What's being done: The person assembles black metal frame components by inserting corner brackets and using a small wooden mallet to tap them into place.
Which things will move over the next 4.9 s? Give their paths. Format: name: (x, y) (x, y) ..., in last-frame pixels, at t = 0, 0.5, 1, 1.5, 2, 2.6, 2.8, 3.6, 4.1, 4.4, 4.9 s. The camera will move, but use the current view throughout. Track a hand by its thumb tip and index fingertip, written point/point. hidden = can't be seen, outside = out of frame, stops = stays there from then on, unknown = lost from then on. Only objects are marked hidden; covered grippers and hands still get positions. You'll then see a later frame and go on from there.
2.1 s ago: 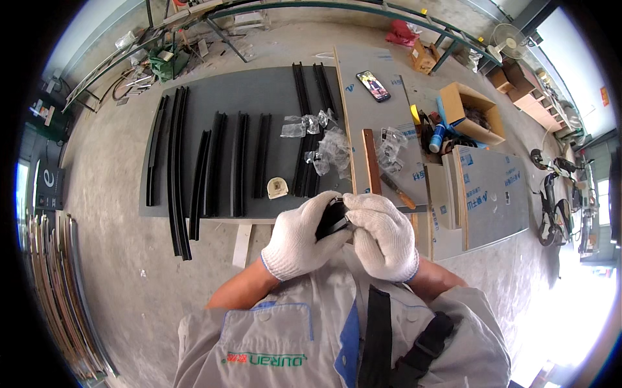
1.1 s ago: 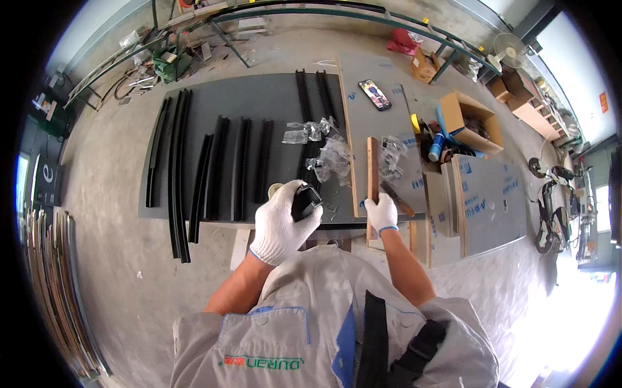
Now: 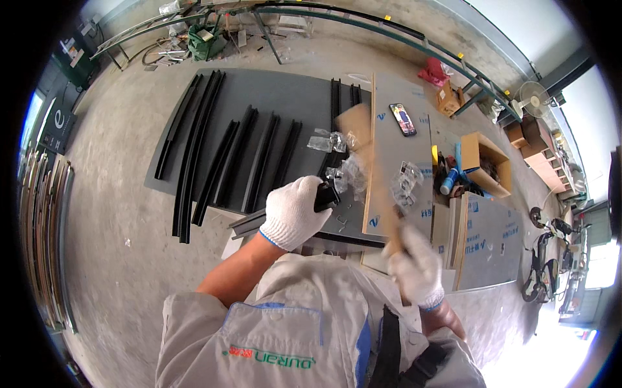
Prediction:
black metal frame profile: (290, 210) (326, 190) (287, 210) (284, 208) (316, 168) (290, 203) (290, 241) (295, 237) (317, 221) (302, 208) (311, 215)
wooden stick mallet: (381, 194) (386, 197) (357, 208) (360, 206) (384, 202) (397, 203) stops
small metal corner bracket: hidden hidden hidden hidden hidden hidden hidden (327, 241) (330, 231) (336, 230) (348, 229)
left hand: (326, 203)/(318, 187) (335, 199)/(325, 183) (336, 197)/(328, 181) (336, 199)/(332, 182) (331, 174)/(323, 167) (216, 144)/(231, 144) (303, 249)/(309, 227) (302, 247)/(293, 236) (323, 233)/(319, 226) (314, 222)/(311, 215) (323, 232)/(321, 224)
right hand: (392, 260)/(397, 227) (401, 251)/(401, 219) (391, 275)/(393, 238) (392, 275)/(399, 238) (387, 241)/(397, 220) (329, 253)/(328, 227) (317, 247)/(313, 250) (328, 244)/(329, 243) (335, 238)/(332, 234) (348, 253)/(344, 248) (337, 256)/(328, 241)

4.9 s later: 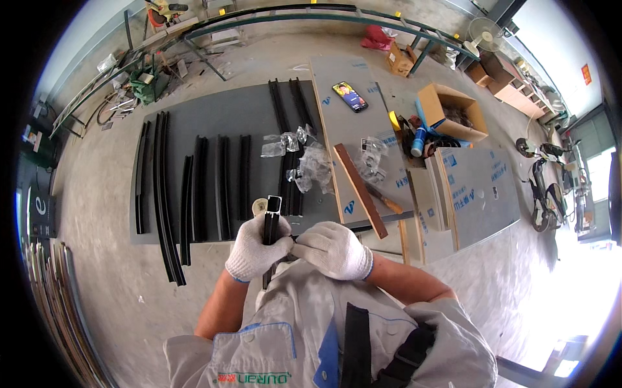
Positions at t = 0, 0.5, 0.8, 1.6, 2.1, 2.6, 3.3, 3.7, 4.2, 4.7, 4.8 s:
black metal frame profile: (271, 229) (285, 241) (288, 242) (289, 241) (289, 244) (290, 245) (293, 234) (275, 228) (242, 225) (239, 230) (238, 229)
wooden stick mallet: (361, 190) (361, 190) (361, 190) (361, 190) (361, 190) (361, 190) (361, 190) (358, 183) (333, 169) (341, 170) (284, 196)
left hand: (288, 242)/(284, 235) (304, 252)/(288, 226) (302, 255)/(287, 229) (304, 254)/(288, 231) (304, 255)/(289, 231) (303, 256)/(287, 230) (308, 249)/(292, 229) (288, 235)/(273, 226) (262, 224)/(246, 210) (266, 222)/(251, 207) (268, 219)/(253, 205)
right hand: (311, 261)/(295, 249) (328, 237)/(326, 227) (322, 237)/(320, 226) (322, 237)/(318, 226) (330, 231)/(323, 224) (324, 246)/(318, 235) (326, 251)/(312, 220) (358, 209)/(370, 198) (353, 239)/(346, 207) (357, 233)/(352, 199) (349, 241)/(343, 206)

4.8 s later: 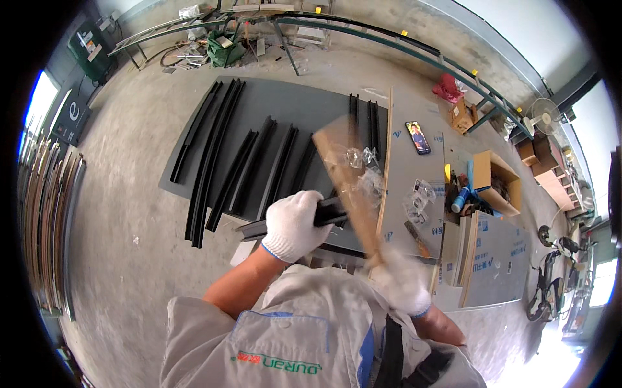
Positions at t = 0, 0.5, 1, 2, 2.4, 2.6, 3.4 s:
black metal frame profile: (301, 218) (285, 189) (291, 195) (295, 170) stops
wooden stick mallet: (357, 204) (383, 205) (393, 233) (395, 221) (400, 218) stops
left hand: (323, 219)/(316, 201) (299, 171)/(290, 174) (296, 214)/(282, 200) (297, 180)/(286, 172) (326, 202)/(326, 193) (329, 207)/(326, 198) (350, 241)/(349, 232)
right hand: (396, 262)/(400, 231) (387, 250)/(390, 227) (382, 259)/(395, 245) (382, 251)/(396, 238) (363, 242)/(368, 232) (356, 250)/(358, 242) (414, 221)/(426, 211)

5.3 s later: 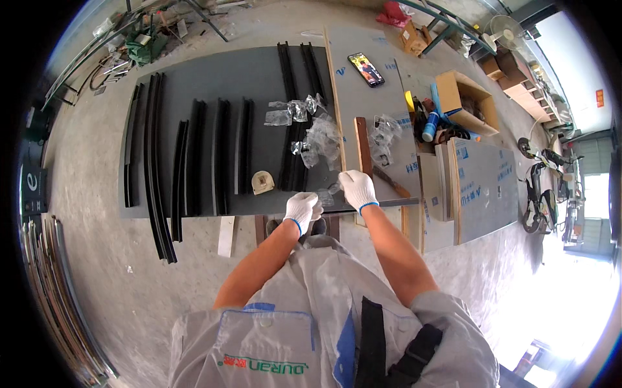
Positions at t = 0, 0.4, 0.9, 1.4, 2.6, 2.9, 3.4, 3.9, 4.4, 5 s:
black metal frame profile: (288, 158) (288, 158) (288, 158) (288, 158) (288, 159) (256, 198) (271, 253) (290, 265) (247, 276) (291, 181)
flat file with wooden handle: (391, 182) (391, 182) (391, 182) (391, 182) (391, 182) (392, 182) (385, 197) (344, 265) (326, 236) (395, 239)
small clear plastic bag: (330, 192) (333, 200) (333, 177) (333, 181) hidden hidden hidden hidden hidden hidden
left hand: (316, 195)/(318, 197) (321, 205)/(322, 208) (315, 196)/(314, 193) (319, 176)/(321, 174) (285, 165)/(278, 167) (248, 215)/(259, 212) (267, 251)/(283, 238) (304, 252)/(299, 247) (257, 215)/(266, 217) (296, 138)/(287, 135)
right hand: (341, 175)/(342, 177) (344, 180)/(341, 175) (346, 165)/(342, 164) (351, 174)/(348, 172) (370, 186)/(373, 180) (380, 188)/(387, 178) (372, 197)/(372, 194) (345, 229)/(344, 223) (340, 215)/(338, 212) (388, 232)/(382, 234)

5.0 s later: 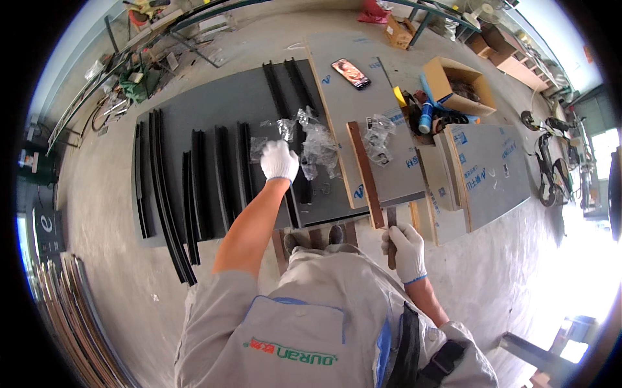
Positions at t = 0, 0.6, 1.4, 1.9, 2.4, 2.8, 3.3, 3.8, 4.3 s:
black metal frame profile: (304, 175) (292, 169) (287, 270) (314, 264) (308, 268) (309, 274) (309, 279) (308, 279) (304, 250)
flat file with wooden handle: (392, 236) (381, 227) (313, 218) (336, 259) (336, 273) (339, 238) (330, 267) (361, 258) (345, 257)
left hand: (293, 152)/(283, 150) (295, 167)/(293, 170) (291, 269)/(296, 262) (325, 279)/(311, 244) (324, 281)/(307, 254) (321, 290)/(309, 259) (321, 295)/(314, 261) (321, 292)/(311, 263) (306, 265)/(305, 247)
right hand: (393, 229)/(388, 232) (376, 218)/(371, 215) (294, 229)/(312, 230) (345, 246)/(338, 248) (356, 267)/(343, 255) (349, 229)/(351, 226) (340, 257)/(340, 255) (354, 246)/(363, 242) (358, 244)/(360, 241)

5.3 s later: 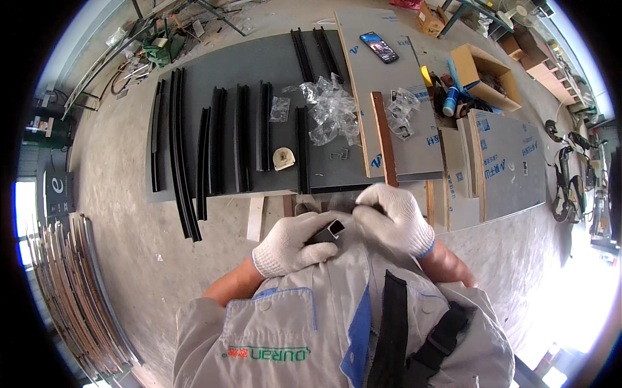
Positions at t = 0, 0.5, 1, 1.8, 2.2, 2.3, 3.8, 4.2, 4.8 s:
black metal frame profile: (325, 234) (302, 224) (313, 224) (313, 230) (317, 229) (319, 232) (303, 254) (314, 246) (246, 184)
flat file with wooden handle: (369, 207) (364, 191) (349, 218) (346, 218) (346, 223) hidden (341, 221) (356, 219) hidden
left hand: (335, 250)/(335, 222) (306, 213)/(312, 210) (327, 234)/(309, 225) (328, 240)/(313, 232) (328, 238)/(313, 227) (330, 240)/(314, 228) (321, 245)/(313, 255) (327, 256)/(323, 248) (136, 143)/(164, 145)
right hand: (360, 215)/(362, 210) (370, 197)/(373, 192) (355, 219)/(370, 216) (353, 219)/(367, 217) (357, 229)/(372, 223) (361, 220)/(377, 217) (345, 224)/(356, 220) (361, 221)/(376, 221) (335, 223)/(333, 199)

